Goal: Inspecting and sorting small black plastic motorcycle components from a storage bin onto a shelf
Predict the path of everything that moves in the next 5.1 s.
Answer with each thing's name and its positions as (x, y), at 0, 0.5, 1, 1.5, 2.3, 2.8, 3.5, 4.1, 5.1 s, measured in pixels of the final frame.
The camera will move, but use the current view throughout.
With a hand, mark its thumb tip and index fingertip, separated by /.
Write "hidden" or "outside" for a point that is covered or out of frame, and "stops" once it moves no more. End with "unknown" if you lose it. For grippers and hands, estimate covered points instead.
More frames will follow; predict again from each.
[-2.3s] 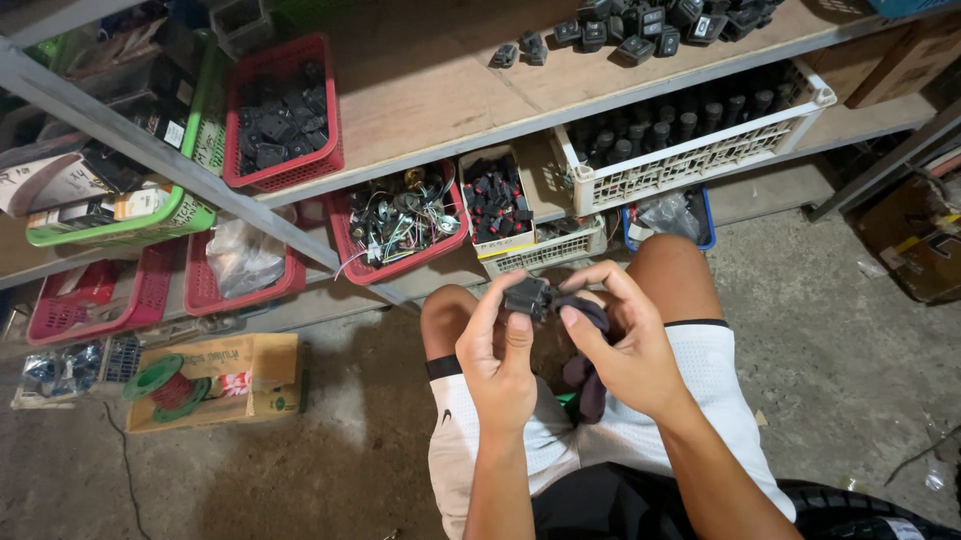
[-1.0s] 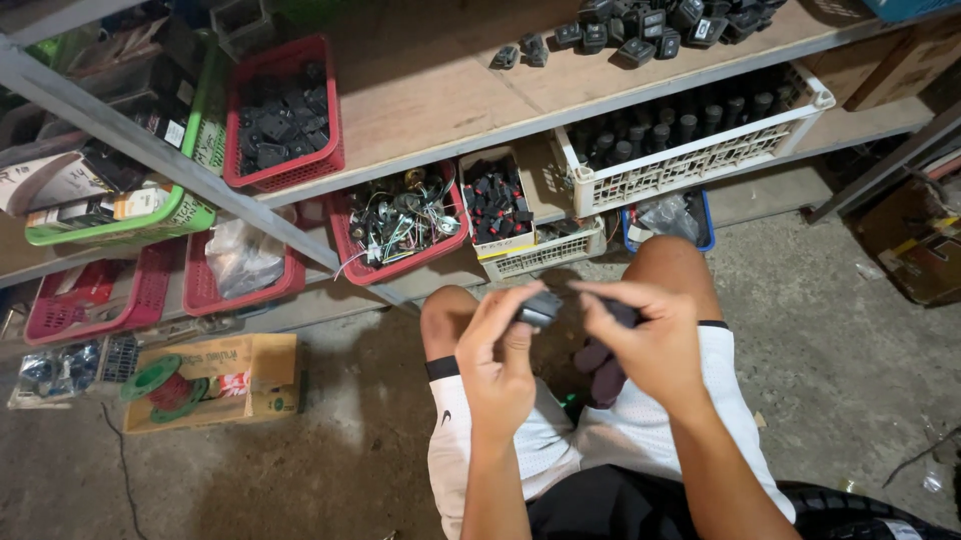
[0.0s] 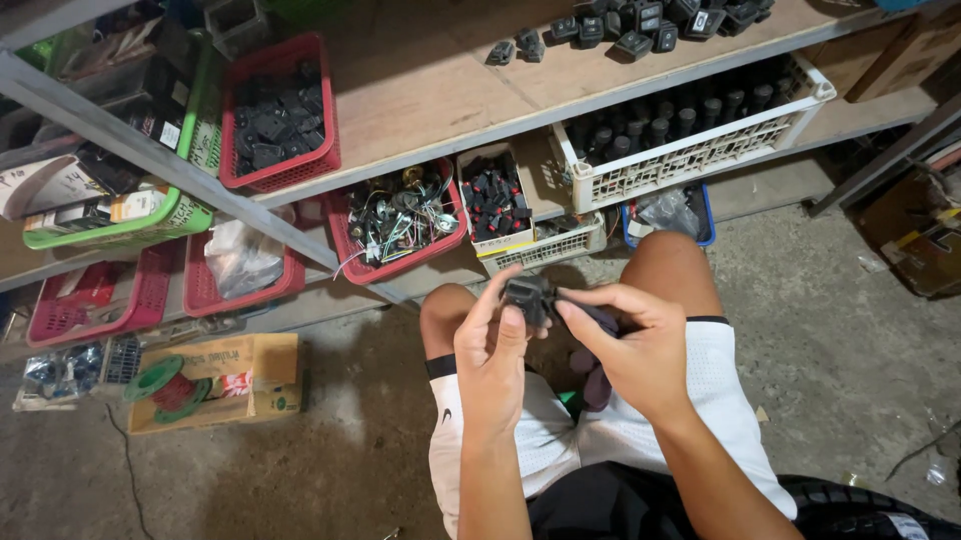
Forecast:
small black plastic switch: (527, 299) (529, 301) (533, 307) (536, 307) (532, 307) (535, 317) (530, 317) (524, 310) (538, 311)
left hand: (513, 308)/(518, 268) (521, 312)/(525, 277) (524, 316)/(526, 281) (529, 320)/(529, 286) (523, 318)/(527, 286) (530, 327)/(535, 297) (526, 324)/(530, 300) (515, 318)/(521, 286) (533, 325)/(532, 293)
right hand: (562, 315)/(565, 300) (572, 300)/(573, 286) (565, 311)/(566, 299) (565, 309)/(567, 299) (563, 311)/(553, 293) (561, 320)/(558, 316) (552, 322)/(558, 331) (555, 324)/(555, 331) (573, 321)/(559, 303)

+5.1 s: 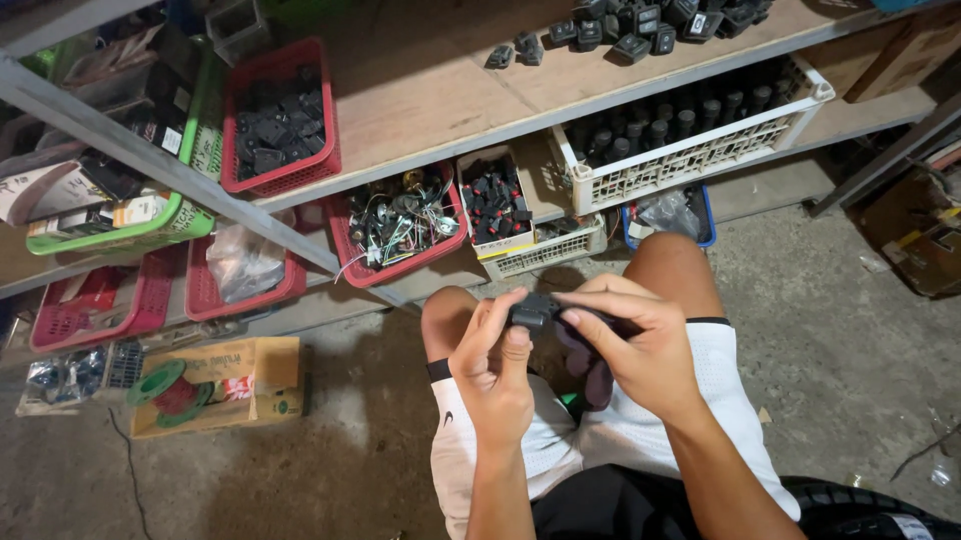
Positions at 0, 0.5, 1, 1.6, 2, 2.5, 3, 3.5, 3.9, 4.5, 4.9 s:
small black plastic switch: (533, 312) (535, 315) (527, 308) (509, 309) (508, 310) (520, 310) (513, 311) (487, 291) (506, 296) (533, 313) (507, 307)
left hand: (528, 326)/(528, 294) (533, 330)/(534, 299) (526, 324)/(522, 292) (501, 323)/(497, 286) (503, 324)/(498, 286) (518, 323)/(514, 287) (509, 321)/(506, 287) (469, 298)/(470, 262) (488, 309)/(496, 262) (528, 332)/(535, 284) (486, 318)/(507, 279)
right hand: (569, 322)/(555, 303) (568, 321)/(569, 311) (557, 323)/(556, 296) (547, 328)/(540, 299) (551, 328)/(548, 308) (561, 317)/(559, 303) (556, 330)/(554, 312) (559, 323)/(556, 307) (568, 296)/(569, 284) (554, 314)/(555, 308) (560, 314)/(560, 309)

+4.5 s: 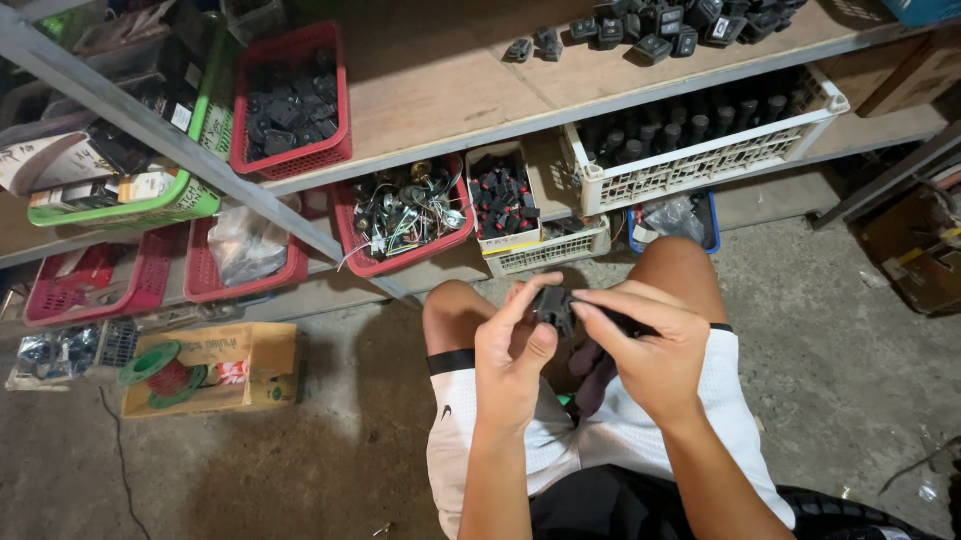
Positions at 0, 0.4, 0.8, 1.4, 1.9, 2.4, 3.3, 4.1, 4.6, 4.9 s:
small black plastic switch: (553, 307) (525, 301) (540, 307) (533, 311) (531, 310) (526, 308) (534, 305) (548, 314) (534, 297) (536, 300)
left hand: (548, 327)/(555, 279) (505, 311)/(526, 272) (530, 321)/(537, 278) (521, 321)/(531, 279) (526, 321)/(531, 276) (523, 324)/(531, 278) (534, 324)/(536, 276) (547, 325)/(551, 277) (535, 310)/(534, 277) (544, 315)/(537, 279)
right hand: (573, 310)/(575, 304) (579, 311)/(580, 305) (568, 315)/(575, 306) (563, 316)/(567, 312) (557, 322)/(565, 316) (549, 340)/(555, 332) (573, 314)/(581, 307) (574, 311)/(579, 312) (575, 306)/(576, 298) (571, 309)/(576, 298)

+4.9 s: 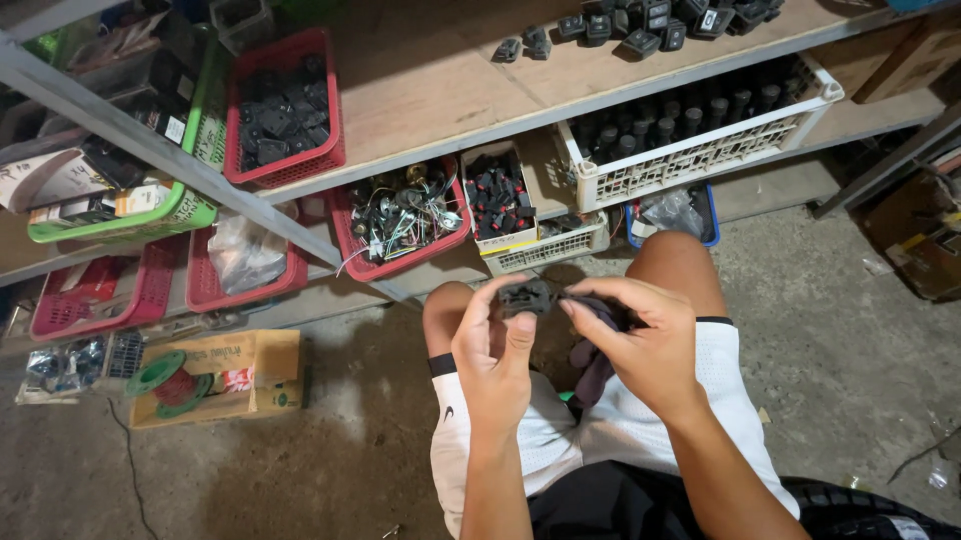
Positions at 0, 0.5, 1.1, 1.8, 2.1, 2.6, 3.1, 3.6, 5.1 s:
small black plastic switch: (527, 299) (540, 308) (541, 309) (515, 305) (529, 313) (544, 313) (523, 306) (503, 309) (525, 315)
dark purple cloth: (593, 353) (589, 356) (588, 358) (586, 361) (589, 360) (592, 361) (596, 379) (593, 394) (595, 360)
left hand: (535, 313)/(528, 277) (550, 315)/(541, 286) (553, 317)/(545, 288) (515, 320)/(518, 283) (535, 322)/(535, 291) (550, 325)/(553, 286) (534, 313)/(525, 281) (507, 318)/(505, 290) (537, 330)/(525, 291)
right hand: (563, 306)/(568, 295) (567, 306)/(572, 296) (563, 308)/(570, 301) (561, 320)/(569, 308) (557, 317)/(567, 306) (564, 312)/(569, 301) (553, 319)/(546, 317) (536, 326)/(529, 326) (566, 324)/(564, 310)

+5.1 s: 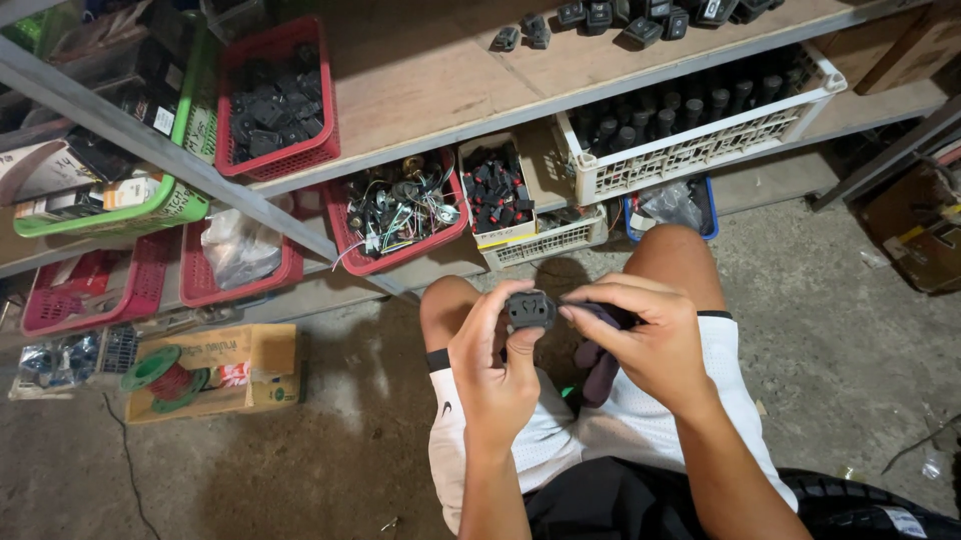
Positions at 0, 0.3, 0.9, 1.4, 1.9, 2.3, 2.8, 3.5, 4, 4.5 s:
small black plastic switch: (529, 310) (533, 305) (544, 311) (530, 313) (529, 347) (544, 314) (528, 308) (517, 304) (510, 304) (531, 292)
dark purple cloth: (599, 355) (596, 354) (599, 356) (598, 354) (604, 369) (599, 374) (601, 362) (593, 370) (600, 373) (583, 369)
left hand: (541, 325)/(529, 286) (551, 319)/(532, 279) (554, 328)/(546, 276) (549, 323)/(530, 292) (500, 348)/(531, 317) (521, 324)/(533, 290) (522, 315)/(523, 276) (510, 308)/(515, 273) (486, 315)/(503, 271) (525, 317)/(523, 257)
right hand: (570, 319)/(568, 305) (567, 310)/(571, 294) (584, 301)/(588, 285) (582, 311)/(584, 296) (581, 334)/(588, 325) (568, 335)/(574, 329) (562, 316)/(563, 312) (556, 319)/(553, 319) stops

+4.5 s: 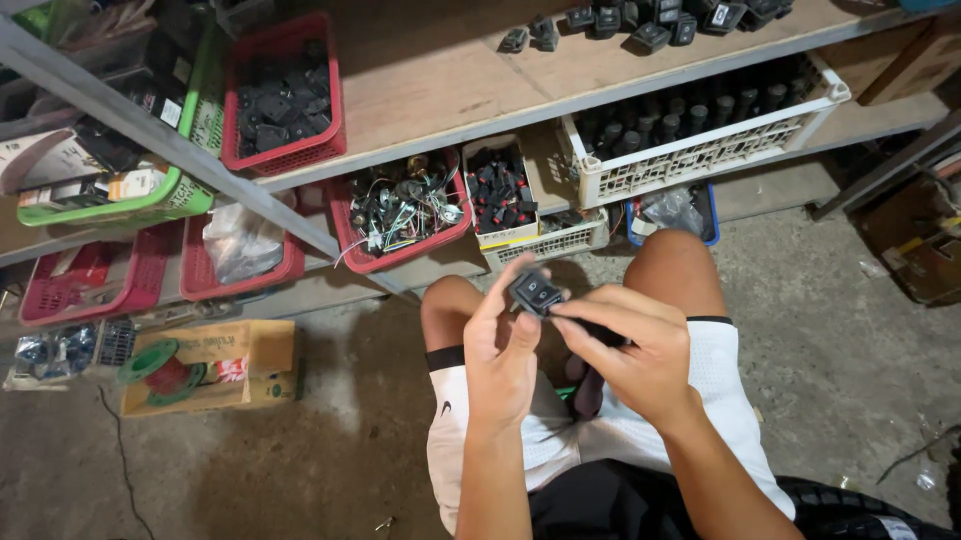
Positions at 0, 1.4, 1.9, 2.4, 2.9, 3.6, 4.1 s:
small black plastic switch: (535, 293) (411, 224) (461, 208) (400, 188) (277, 217) (234, 166) (238, 89)
dark purple cloth: (586, 370) (482, 293) (516, 241) (470, 232) (361, 244) (344, 222) (341, 190)
left hand: (529, 317)/(527, 257) (417, 240)/(407, 191) (446, 223)/(454, 182) (399, 200)/(391, 155) (275, 229)/(266, 195) (236, 172)/(223, 149) (260, 97)/(224, 75)
right hand: (556, 321)/(556, 316) (452, 233)/(448, 227) (479, 193)/(476, 187) (429, 176)/(421, 173) (306, 207)/(296, 197) (277, 164)/(264, 151) (288, 105)/(278, 94)

